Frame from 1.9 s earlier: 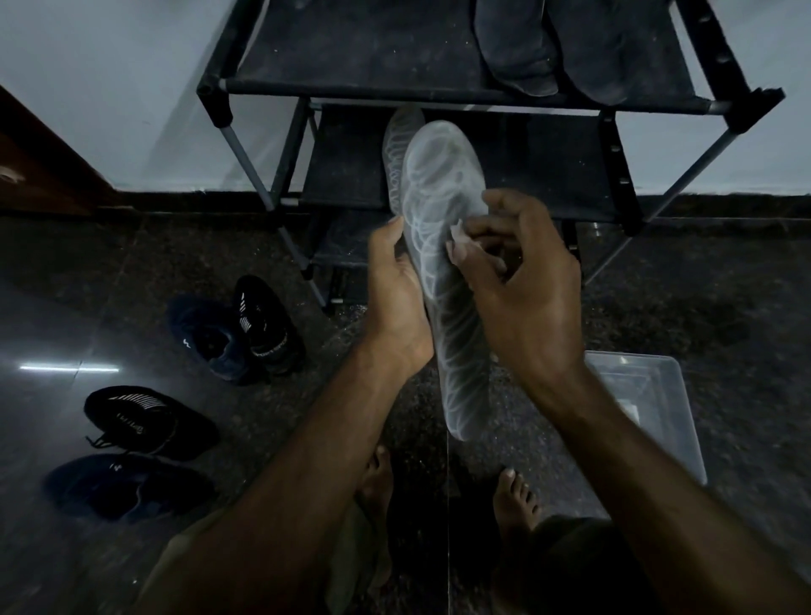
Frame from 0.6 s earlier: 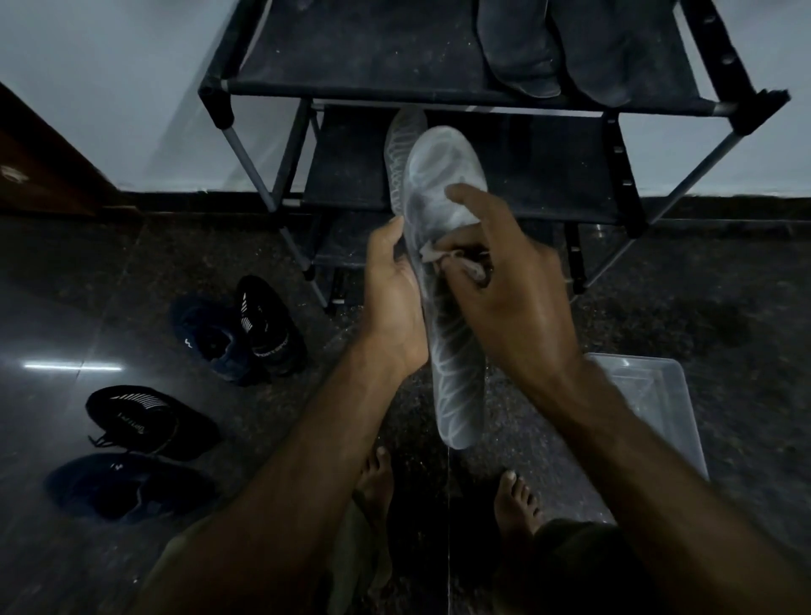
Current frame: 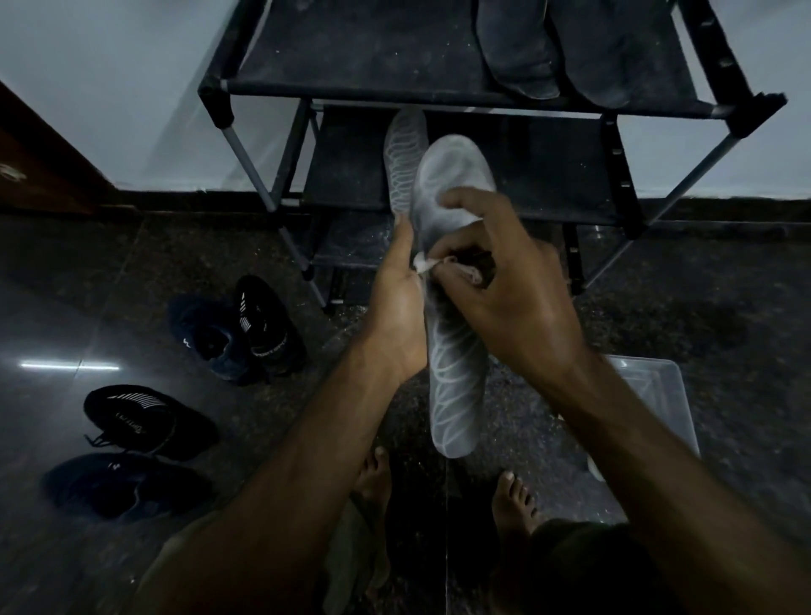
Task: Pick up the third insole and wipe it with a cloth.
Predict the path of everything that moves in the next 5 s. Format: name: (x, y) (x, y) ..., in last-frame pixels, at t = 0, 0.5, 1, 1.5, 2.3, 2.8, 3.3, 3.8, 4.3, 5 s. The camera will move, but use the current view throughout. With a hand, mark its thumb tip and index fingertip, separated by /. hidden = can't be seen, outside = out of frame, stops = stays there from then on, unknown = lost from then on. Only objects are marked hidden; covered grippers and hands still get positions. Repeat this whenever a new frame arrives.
grey insole with white loop markings: (451, 298) (463, 309) (473, 316) (465, 316) (480, 322) (476, 320) (476, 323) (482, 322) (471, 320) (471, 318)
small whitish cloth: (444, 265) (450, 251) (463, 236) (457, 245) (488, 197) (481, 200) (498, 192) (525, 184) (463, 207) (491, 189)
left hand: (408, 217)/(472, 232) (428, 226)/(495, 242) (445, 233)/(506, 248) (422, 227)/(491, 243) (455, 236)/(516, 251) (452, 234)/(512, 250) (453, 233)/(495, 249) (461, 229)/(519, 253) (449, 229)/(506, 242) (452, 216)/(503, 231)
right hand: (439, 262)/(444, 192) (446, 247)/(452, 188) (458, 234)/(469, 188) (454, 237)/(459, 206) (493, 194)/(504, 152) (489, 199)/(499, 150) (509, 190)/(518, 150) (535, 189)/(540, 148) (464, 201)/(474, 187) (500, 181)/(503, 184)

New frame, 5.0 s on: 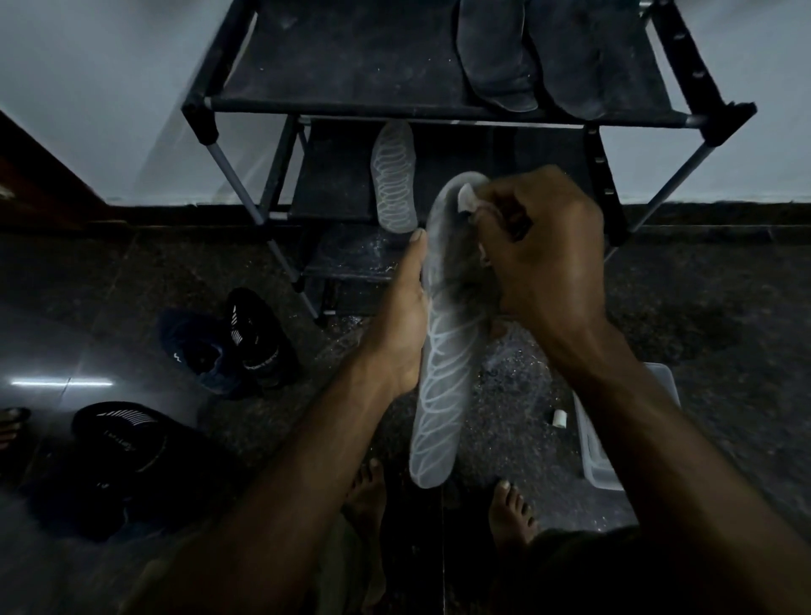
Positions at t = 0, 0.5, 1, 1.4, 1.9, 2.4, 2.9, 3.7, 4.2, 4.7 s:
grey insole with white loop markings: (455, 328) (446, 324) (445, 321) (465, 332) (469, 336) (466, 335) (466, 335) (471, 336) (461, 334) (455, 327)
small whitish cloth: (470, 200) (429, 243) (423, 260) (467, 199) (470, 198) (469, 203) (479, 193) (507, 183) (505, 193) (489, 205)
left hand: (433, 228)/(484, 241) (416, 230)/(480, 239) (410, 230)/(474, 238) (445, 237)/(506, 253) (449, 240)/(509, 254) (446, 241)/(502, 253) (443, 239)/(502, 253) (450, 244)/(506, 253) (440, 240)/(492, 252) (421, 230)/(489, 243)
right hand: (478, 193)/(482, 196) (437, 239)/(435, 236) (430, 254)/(430, 256) (481, 200)/(471, 194) (484, 199)/(485, 202) (481, 207)/(476, 202) (492, 191)/(489, 200) (525, 182)/(515, 191) (524, 193)/(514, 198) (501, 201)/(502, 204)

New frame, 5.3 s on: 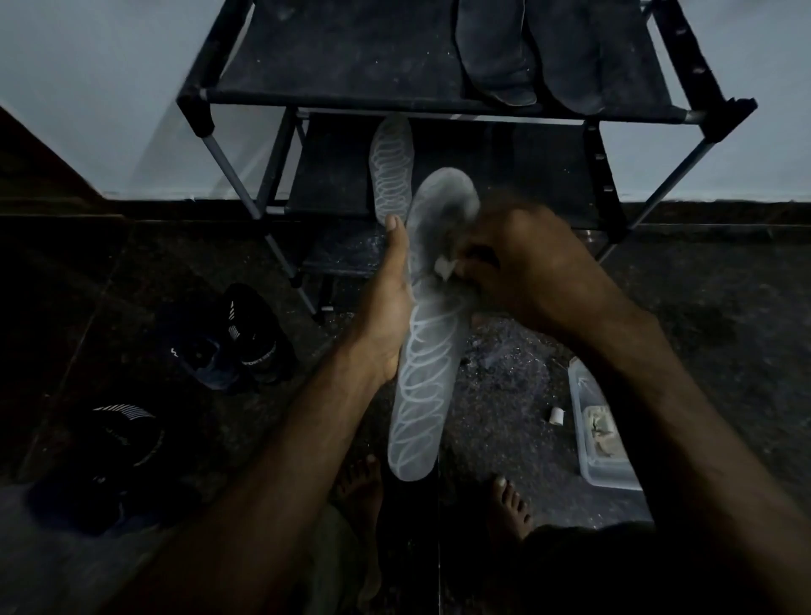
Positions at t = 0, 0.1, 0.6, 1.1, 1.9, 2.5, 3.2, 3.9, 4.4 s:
grey insole with white loop markings: (435, 322) (436, 321) (435, 319) (429, 314) (430, 314) (428, 320) (442, 328) (441, 328) (454, 328)
small whitish cloth: (446, 268) (438, 267) (452, 246) (454, 230) (456, 233) (434, 268) (454, 224) (435, 224) (490, 189)
left hand: (395, 222)/(462, 234) (394, 218)/(461, 234) (395, 217)/(466, 240) (402, 209)/(466, 234) (407, 215)/(462, 234) (412, 211)/(456, 239) (424, 230)/(472, 246) (425, 229)/(490, 245) (443, 240)/(500, 254)
right hand: (450, 257)/(454, 261) (444, 254)/(450, 259) (465, 238)/(465, 236) (455, 216)/(461, 220) (460, 227)/(464, 226) (437, 259)/(439, 263) (460, 219)/(465, 229) (446, 219)/(446, 222) (497, 184)/(493, 184)

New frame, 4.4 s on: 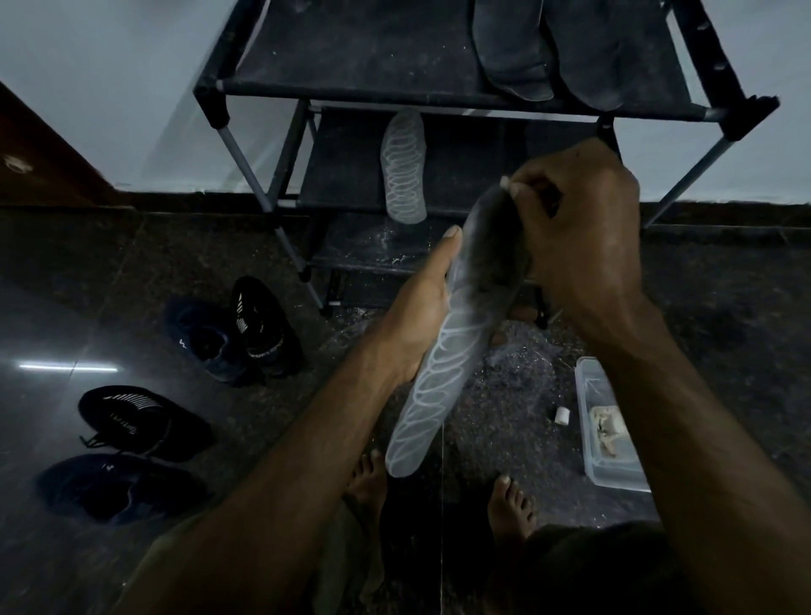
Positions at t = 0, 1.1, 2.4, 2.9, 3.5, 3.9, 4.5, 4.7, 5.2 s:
grey insole with white loop markings: (466, 323) (439, 315) (428, 307) (433, 296) (440, 292) (442, 294) (426, 301) (430, 300) (435, 303)
small whitish cloth: (507, 184) (413, 260) (409, 275) (477, 228) (449, 228) (450, 224) (405, 277) (406, 267) (403, 254)
left hand: (458, 235)/(515, 249) (390, 210)/(468, 232) (378, 205)/(452, 231) (373, 197)/(446, 215) (380, 198)/(454, 217) (391, 200)/(461, 219) (378, 204)/(448, 221) (381, 205)/(452, 222) (386, 210)/(452, 222)
right hand: (514, 179)/(509, 179) (424, 260)/(415, 256) (415, 273)/(411, 275) (483, 209)/(478, 208) (456, 227)/(456, 227) (458, 224)/(460, 212) (410, 271)/(418, 257) (414, 259)/(427, 252) (415, 247)/(437, 243)

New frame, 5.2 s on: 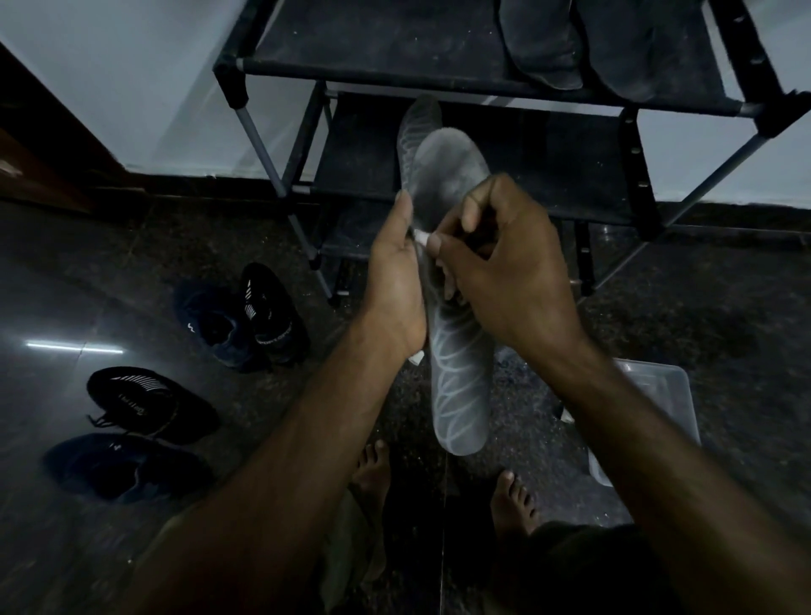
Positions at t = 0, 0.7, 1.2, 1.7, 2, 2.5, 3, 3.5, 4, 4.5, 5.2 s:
grey insole with white loop markings: (454, 294) (447, 285) (442, 275) (442, 274) (446, 270) (438, 270) (439, 266) (459, 286) (471, 291) (481, 295) (475, 300)
small whitish cloth: (426, 242) (422, 280) (415, 270) (410, 246) (441, 229) (406, 258) (459, 235) (463, 216) (482, 209) (497, 191) (483, 212)
left hand: (408, 197)/(475, 212) (398, 190)/(458, 216) (388, 184)/(456, 205) (393, 183)/(464, 202) (394, 186)/(480, 196) (391, 183)/(478, 198) (391, 181)/(484, 193) (419, 192)/(480, 208) (433, 195)/(496, 219) (444, 198)/(506, 215) (436, 200)/(498, 220)
right hand: (438, 236)/(463, 231) (422, 260)/(447, 255) (419, 258)/(444, 252) (423, 241)/(446, 248) (451, 223)/(478, 232) (416, 257)/(437, 255) (444, 240)/(447, 217) (463, 216)/(466, 241) (480, 205)/(476, 206) (500, 185)/(496, 184) (481, 213)/(473, 212)

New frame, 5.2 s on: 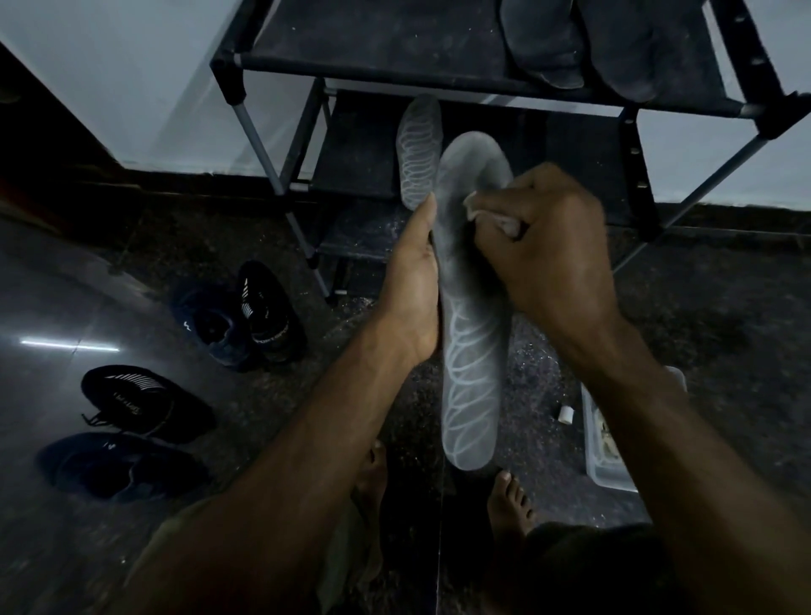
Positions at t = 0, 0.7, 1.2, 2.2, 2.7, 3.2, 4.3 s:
grey insole with white loop markings: (474, 301) (477, 311) (483, 317) (487, 324) (486, 325) (475, 317) (438, 285)
small whitish cloth: (483, 212) (464, 207) (478, 190) (492, 182) (523, 172) (538, 169) (453, 247)
left hand: (435, 199)/(498, 220) (449, 209)/(511, 217) (463, 211)/(522, 222) (479, 220)/(532, 228) (481, 216)/(535, 231) (462, 213)/(520, 219) (390, 180)/(490, 198)
right hand: (481, 212)/(473, 211) (464, 198)/(455, 192) (489, 188)/(478, 186) (502, 176)/(501, 182) (524, 165)/(521, 175) (541, 165)/(539, 179) (448, 247)/(446, 242)

